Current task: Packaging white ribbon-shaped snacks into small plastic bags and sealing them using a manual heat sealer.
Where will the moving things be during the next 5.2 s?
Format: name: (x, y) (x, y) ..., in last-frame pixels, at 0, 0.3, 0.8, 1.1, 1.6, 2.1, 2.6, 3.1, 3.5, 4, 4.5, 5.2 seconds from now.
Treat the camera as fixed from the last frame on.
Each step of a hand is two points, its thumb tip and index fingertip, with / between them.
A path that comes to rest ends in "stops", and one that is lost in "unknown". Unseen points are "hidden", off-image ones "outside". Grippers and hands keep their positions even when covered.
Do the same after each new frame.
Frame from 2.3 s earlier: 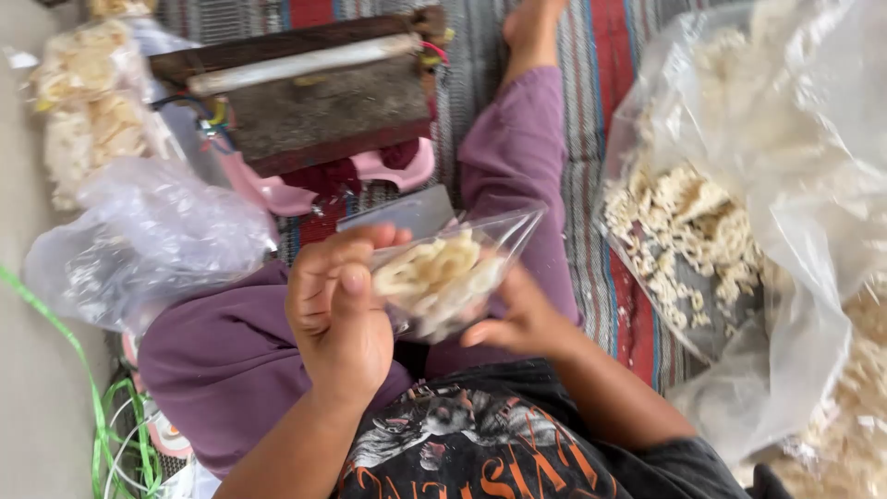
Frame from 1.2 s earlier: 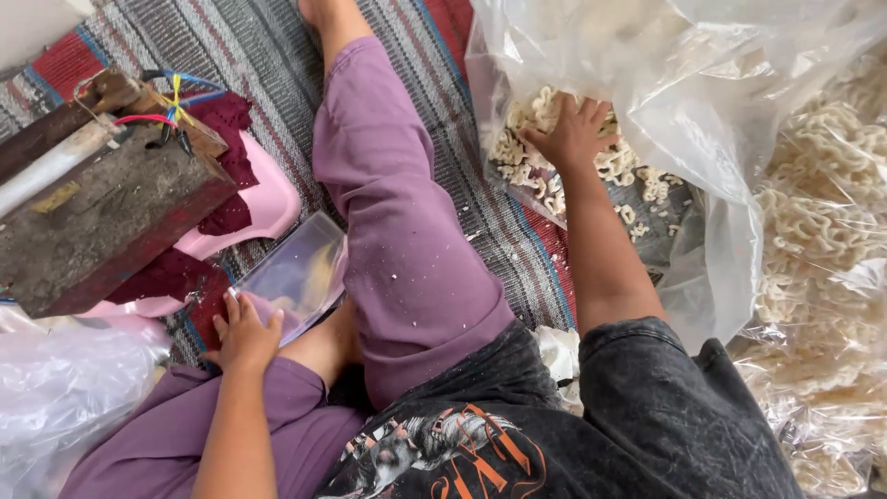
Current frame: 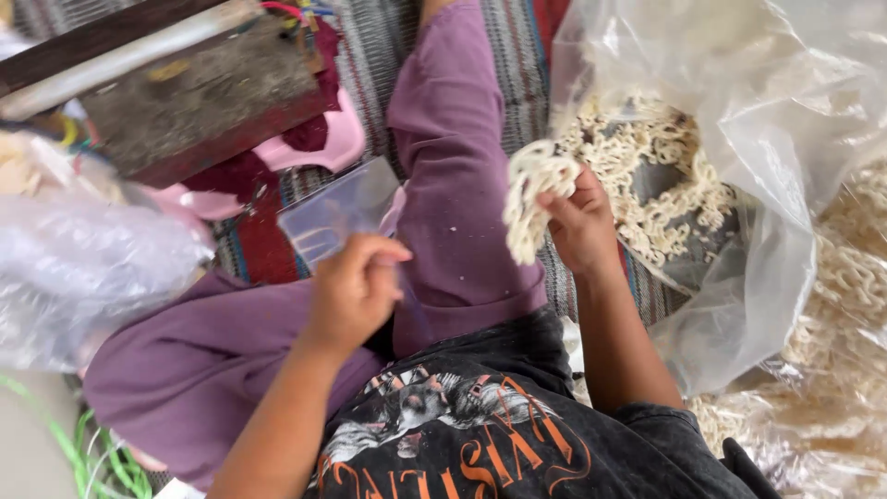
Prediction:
small clear plastic bag: (395, 284) (432, 273) (400, 257) (400, 259) (444, 344) (445, 286) (467, 314) (455, 318) (433, 289) (392, 266) (386, 235) (443, 259)
white ribbon snack cluster: (535, 194) (431, 254) (402, 246) (399, 257) (437, 365) (440, 305) (465, 327) hidden hidden hidden hidden hidden
white ribbon snack cluster: hidden hidden hidden hidden hidden (636, 161) (473, 278) hidden hidden hidden hidden hidden
white ribbon snack cluster: hidden hidden hidden hidden hidden hidden hidden hidden hidden (587, 141) (581, 143) (490, 236)
left hand: (385, 257)/(404, 257) (393, 262)/(413, 236) (394, 262)/(380, 217) (402, 275)/(401, 220) (445, 355)/(456, 324) (421, 286)/(421, 237) (471, 324)/(457, 275) (454, 342)/(447, 293) (430, 313)/(416, 258) (386, 293)/(366, 242) (403, 281)/(361, 229) (435, 281)/(428, 235)
right hand: (538, 197)/(553, 166) (445, 259)/(435, 241) (424, 262)/(414, 230) (414, 282)/(406, 239) (539, 233)/(527, 210) (668, 180)/(666, 173) (485, 266)/(481, 247) (632, 240)/(652, 225) (637, 193)/(650, 195) (570, 186)/(583, 165) (602, 175)/(601, 162) (489, 242)/(449, 227)

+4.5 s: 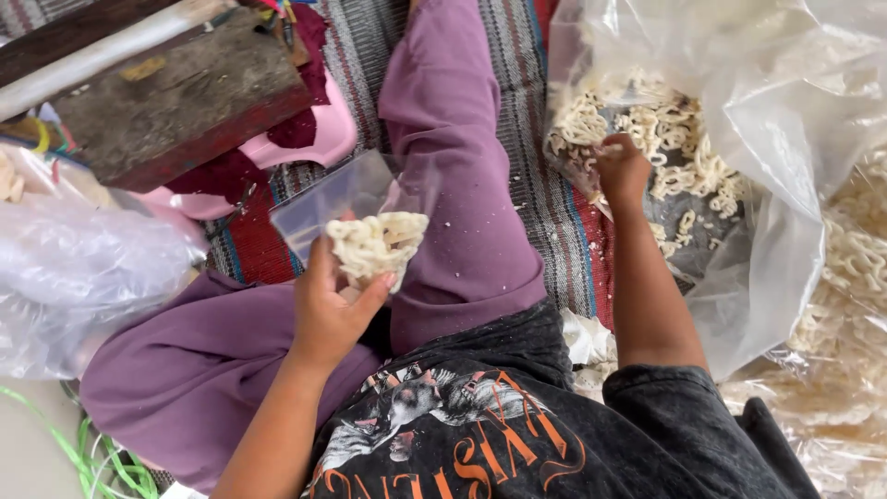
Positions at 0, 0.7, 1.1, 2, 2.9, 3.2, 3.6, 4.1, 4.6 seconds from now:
small clear plastic bag: (380, 233) (439, 256) (428, 272) (423, 298) (392, 309) (389, 313) (354, 270) (270, 250) (188, 144)
white ribbon snack cluster: (582, 128) (486, 235) (494, 247) (424, 288) hidden hidden hidden hidden hidden
left hand: (398, 280)/(353, 228) (431, 279)/(422, 233) (415, 289)/(410, 254) (433, 329)/(404, 262) (395, 323)/(397, 265) (331, 313)/(347, 251) (291, 277)/(308, 278) (224, 255)/(223, 237) (73, 104)/(93, 106)
right hand: (604, 160)/(603, 148) (485, 241)/(442, 227) (490, 269)/(459, 240) (435, 274)/(429, 274) (461, 246)/(438, 208) (460, 239)/(438, 247) (418, 241)/(427, 251) (333, 226)/(321, 233) (194, 46)/(213, 61)

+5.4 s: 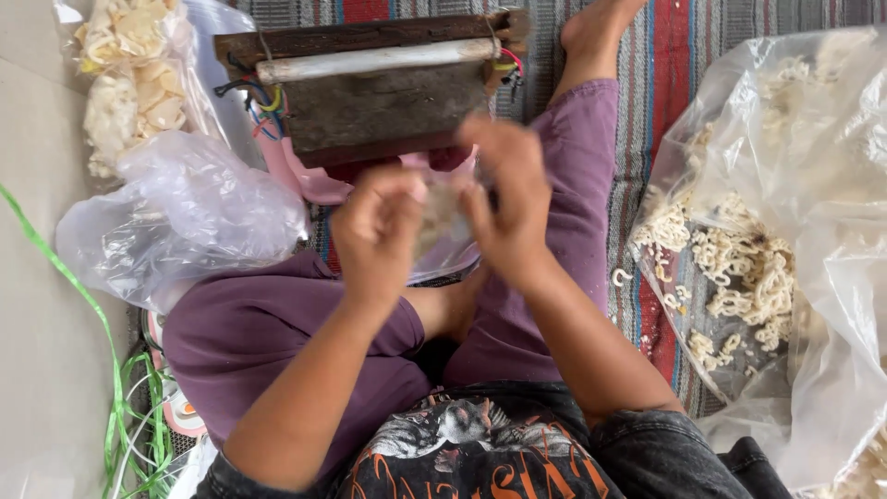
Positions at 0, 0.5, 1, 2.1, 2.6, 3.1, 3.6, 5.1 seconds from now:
small clear plastic bag: (437, 215) (547, 373) (864, 451) hidden hidden hidden hidden hidden
small clear plastic bag: hidden hidden hidden hidden hidden (403, 238) (433, 288) (536, 314)
white ribbon snack cluster: hidden hidden hidden hidden hidden hidden (741, 256) (598, 311)
left hand: (413, 185)/(414, 185) (545, 421)/(534, 338) (732, 437)/(665, 259) (415, 245)/(395, 210) (415, 262)/(392, 228) (380, 243)/(365, 204) (408, 265)/(406, 256) (534, 312)/(548, 273)
right hand: (464, 168)/(468, 135) (546, 421)/(506, 338) (857, 404)/outside (701, 164)/(702, 154) (713, 252)/(717, 237) (697, 300)/(719, 280) (738, 257)/(748, 262) (594, 342)/(609, 321)

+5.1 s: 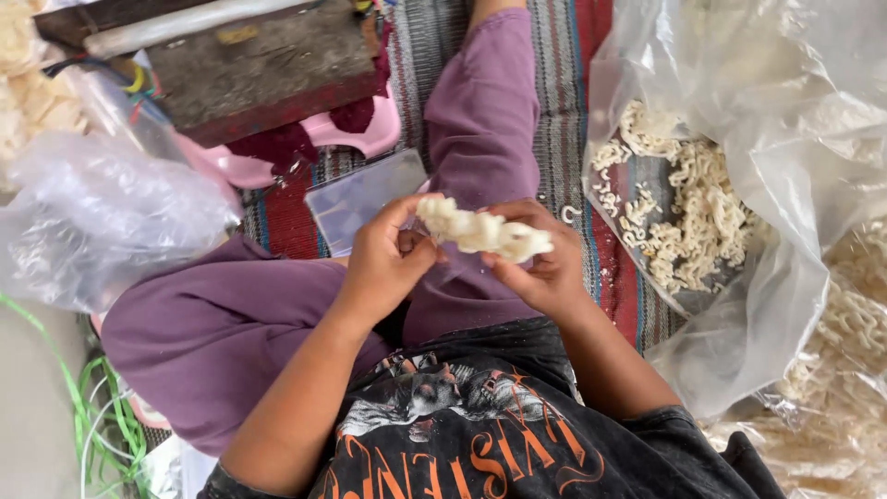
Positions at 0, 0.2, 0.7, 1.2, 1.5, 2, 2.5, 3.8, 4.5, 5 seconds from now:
small clear plastic bag: (432, 247) (410, 243) (418, 229) (437, 290) (450, 305) (453, 299) (466, 215) (470, 263) (446, 247) (411, 223)
white ribbon snack cluster: (482, 230) (455, 242) (421, 226) (440, 276) (448, 315) (444, 313) (459, 226) hidden hidden hidden
small white ribbon snack piece: hidden hidden hidden hidden (635, 155) (621, 150) (641, 138) hidden hidden hidden
left hand: (430, 245)/(438, 203) (397, 247)/(409, 205) (398, 241)/(409, 188) (444, 323)/(441, 257) (448, 344)/(453, 308) (442, 319)/(448, 269) (461, 261)/(449, 193) (464, 297)/(461, 231) (423, 234)/(425, 215) (349, 212)/(343, 215)
right hand: (482, 262)/(496, 239) (458, 272)/(465, 238) (419, 285)/(425, 229) (453, 261)/(465, 250) (459, 299)/(472, 282) (611, 165)/(613, 147) (630, 152)/(635, 140) (530, 259)/(487, 237) (502, 240)/(495, 240) (478, 210)/(479, 210)

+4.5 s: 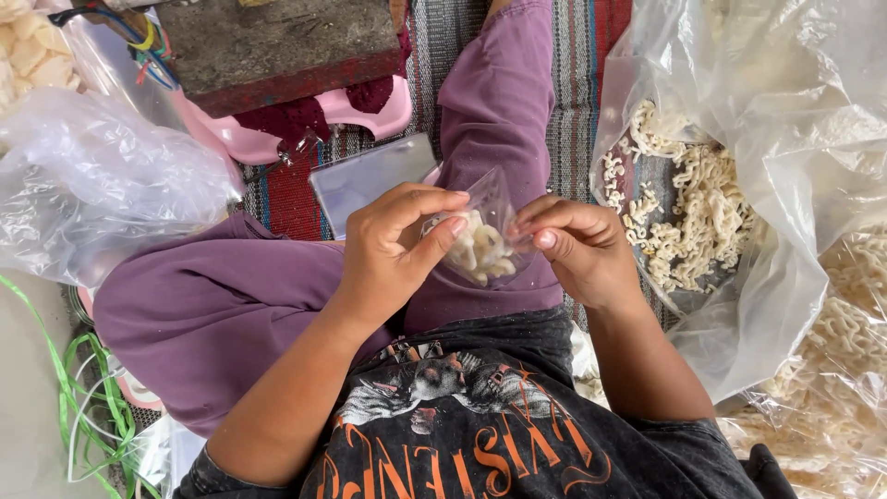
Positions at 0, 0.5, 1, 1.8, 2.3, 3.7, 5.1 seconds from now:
small clear plastic bag: (481, 236) (444, 209) (370, 161) (308, 77) (369, 193) hidden hidden
left hand: (463, 221)/(466, 201) (383, 194)/(377, 197) (315, 162)/(323, 159) (216, 2)/(226, 8) (331, 164)/(345, 160) (371, 211)/(347, 172) (356, 198)/(347, 174)
right hand: (536, 231)/(527, 230) (511, 200)/(514, 200) (420, 139)/(408, 142) outside (405, 144)/(398, 155) (683, 221)/(735, 216) (668, 177)/(688, 183)

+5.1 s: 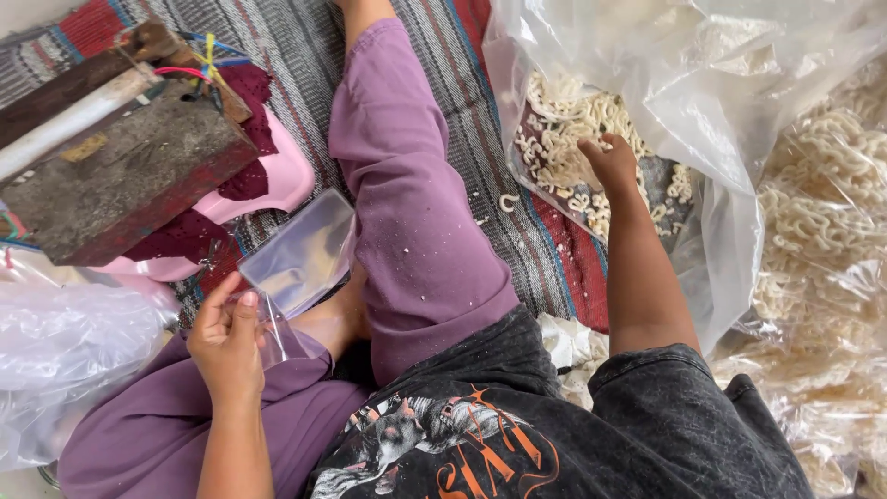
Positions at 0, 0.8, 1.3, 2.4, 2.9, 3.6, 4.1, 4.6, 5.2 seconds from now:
small clear plastic bag: (288, 337) (223, 362) (147, 402) (334, 348) (316, 332) (380, 342) (368, 312) (357, 309) (361, 304)
white ribbon snack cluster: hidden (576, 164) (517, 170) (337, 325) (316, 333) (378, 370) (370, 342) (360, 336) (364, 331)
left hand: (249, 295)/(234, 275) (167, 355)/(158, 330) (93, 402)/(81, 414) (316, 354)/(297, 298) (315, 345)/(300, 285) (375, 377)/(377, 321) (364, 365)/(357, 308) (352, 350)/(341, 303) (360, 346)/(344, 298)
right hand: (580, 142)/(605, 138) (572, 181)/(589, 157) (524, 192)/(528, 160) (351, 344)/(325, 303) (329, 364)/(314, 309) (434, 264)/(430, 249) (583, 176)/(587, 171) (599, 184)/(592, 159) (596, 179)/(587, 147)

